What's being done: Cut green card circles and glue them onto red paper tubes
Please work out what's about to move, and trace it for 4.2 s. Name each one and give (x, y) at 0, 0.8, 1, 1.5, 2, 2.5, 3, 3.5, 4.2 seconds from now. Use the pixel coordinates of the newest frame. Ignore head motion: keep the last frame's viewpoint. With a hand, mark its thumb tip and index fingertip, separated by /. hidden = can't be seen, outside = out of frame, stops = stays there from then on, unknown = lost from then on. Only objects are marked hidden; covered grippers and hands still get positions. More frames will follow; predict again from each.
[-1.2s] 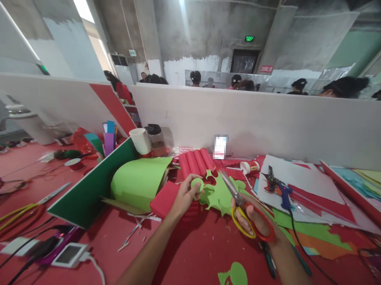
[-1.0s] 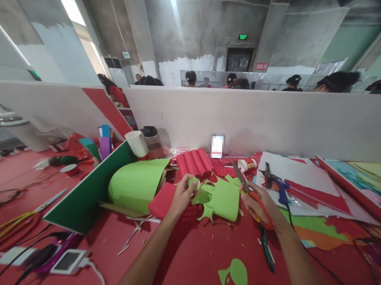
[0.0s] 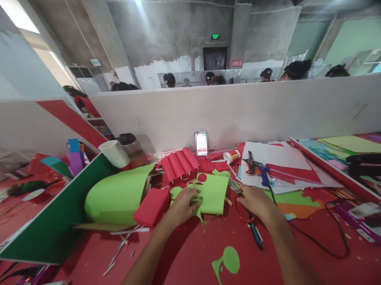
green card sheet with cut-outs: (211, 194) (211, 195) (208, 191) (227, 177) (226, 185) (164, 146) (161, 162) (159, 173) (159, 173)
green card circle: (195, 199) (195, 198) (192, 193) (182, 186) (184, 190) stops
left hand: (199, 204)/(197, 205) (200, 202)/(198, 201) (197, 195)/(196, 191) (185, 183)/(186, 183) (185, 192)/(185, 195) (178, 190)/(180, 193) (180, 192)/(180, 191) (179, 191)/(180, 190) (179, 192)/(179, 187)
right hand: (241, 199)/(238, 194) (217, 197)/(228, 205) (217, 193)/(223, 199) (241, 169)/(237, 164) (242, 163)/(231, 164) (176, 136)/(183, 135) unknown

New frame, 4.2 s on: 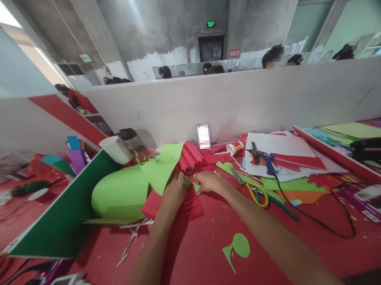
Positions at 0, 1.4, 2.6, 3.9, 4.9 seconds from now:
green card circle: (187, 181) (210, 185) stops
left hand: (185, 185)/(184, 180) (208, 187)/(210, 178) (212, 193)/(215, 176) (217, 195)/(216, 179) (209, 185)/(209, 175)
right hand: (198, 196)/(197, 186) (214, 186)/(209, 181) (214, 184)/(212, 180) (214, 188)/(218, 186) (214, 186)/(214, 181)

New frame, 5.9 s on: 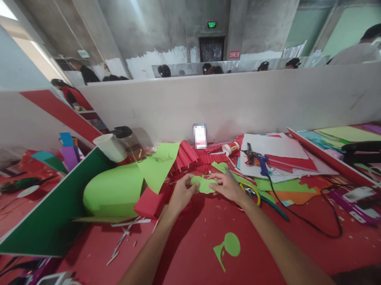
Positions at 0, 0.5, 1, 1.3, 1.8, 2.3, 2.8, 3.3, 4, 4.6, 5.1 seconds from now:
green card circle: (206, 185) (206, 188) (208, 192) (207, 197) stops
row of joined red paper tubes: (186, 155) (186, 155) (186, 155) (186, 155) (186, 155) (186, 155) (186, 155) (184, 156) (188, 160) (212, 175) (204, 174)
left hand: (201, 184)/(197, 182) (204, 189)/(202, 187) (201, 186)/(202, 187) (192, 184)/(196, 184) (187, 185)/(192, 183) (185, 180)/(186, 170) (181, 177)/(183, 168) (174, 175)/(174, 165) (166, 170)/(162, 160) (178, 172)/(178, 165) (198, 180)/(188, 167)
right hand: (208, 186)/(206, 181) (208, 189)/(207, 185) (210, 191)/(206, 190) (211, 194)/(204, 192) (212, 194)/(202, 192) (212, 194)/(203, 191) (202, 169)/(201, 165) (187, 151)/(190, 148) (196, 153)/(199, 151) (233, 172)/(227, 159) (222, 183)/(222, 168)

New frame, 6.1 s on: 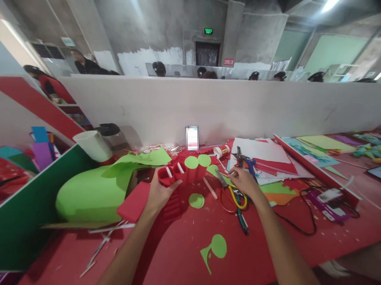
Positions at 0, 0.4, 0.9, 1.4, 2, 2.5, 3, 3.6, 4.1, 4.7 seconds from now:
row of joined red paper tubes: (185, 172) (181, 169) (185, 171) (187, 171) (192, 175) stops
blue hot glue gun: (248, 162) (248, 162) (248, 163) (253, 154) (235, 155) (227, 160) (210, 158) stops
left hand: (181, 178)/(170, 170) (178, 176)/(167, 168) (183, 179)/(173, 171) (184, 179)/(174, 171) (185, 184)/(178, 172) (186, 187)/(181, 174) stops
right hand: (230, 176)/(230, 177) (231, 173)/(232, 175) (249, 168)/(253, 169) (252, 163)/(258, 164) (239, 172)/(243, 165) (222, 167)/(220, 170) (204, 168)/(213, 167) (202, 168)/(212, 169) stops

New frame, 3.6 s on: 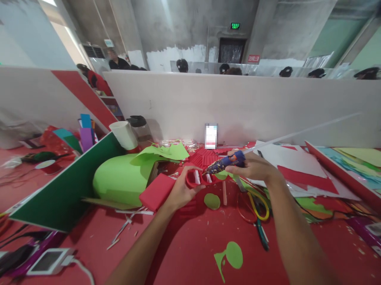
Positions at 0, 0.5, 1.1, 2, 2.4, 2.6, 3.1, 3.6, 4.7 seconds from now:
blue hot glue gun: (230, 161) (230, 161) (231, 160) (234, 157) (238, 155) (238, 155) (239, 156) (241, 157) (240, 161)
right hand: (224, 169)/(234, 171) (224, 169)/(234, 170) (225, 166)/(235, 169) (227, 164)/(235, 169) (232, 163)/(236, 166) (232, 162)/(236, 167) (233, 163)/(237, 167) (235, 164)/(241, 168) (236, 167)/(243, 171)

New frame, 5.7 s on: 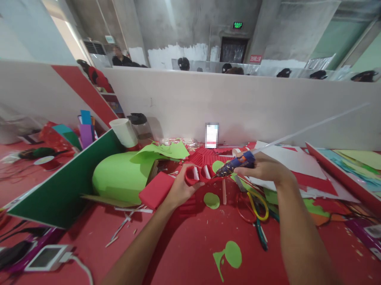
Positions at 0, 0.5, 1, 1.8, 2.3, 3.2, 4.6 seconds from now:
blue hot glue gun: (239, 162) (235, 163) (231, 163) (230, 161) (231, 163) (242, 157) (252, 158)
right hand: (233, 171)/(239, 175) (229, 172)/(236, 174) (226, 170)/(233, 172) (223, 167)/(234, 169) (225, 171)/(233, 172) (236, 163)/(242, 167) (248, 168)/(251, 169)

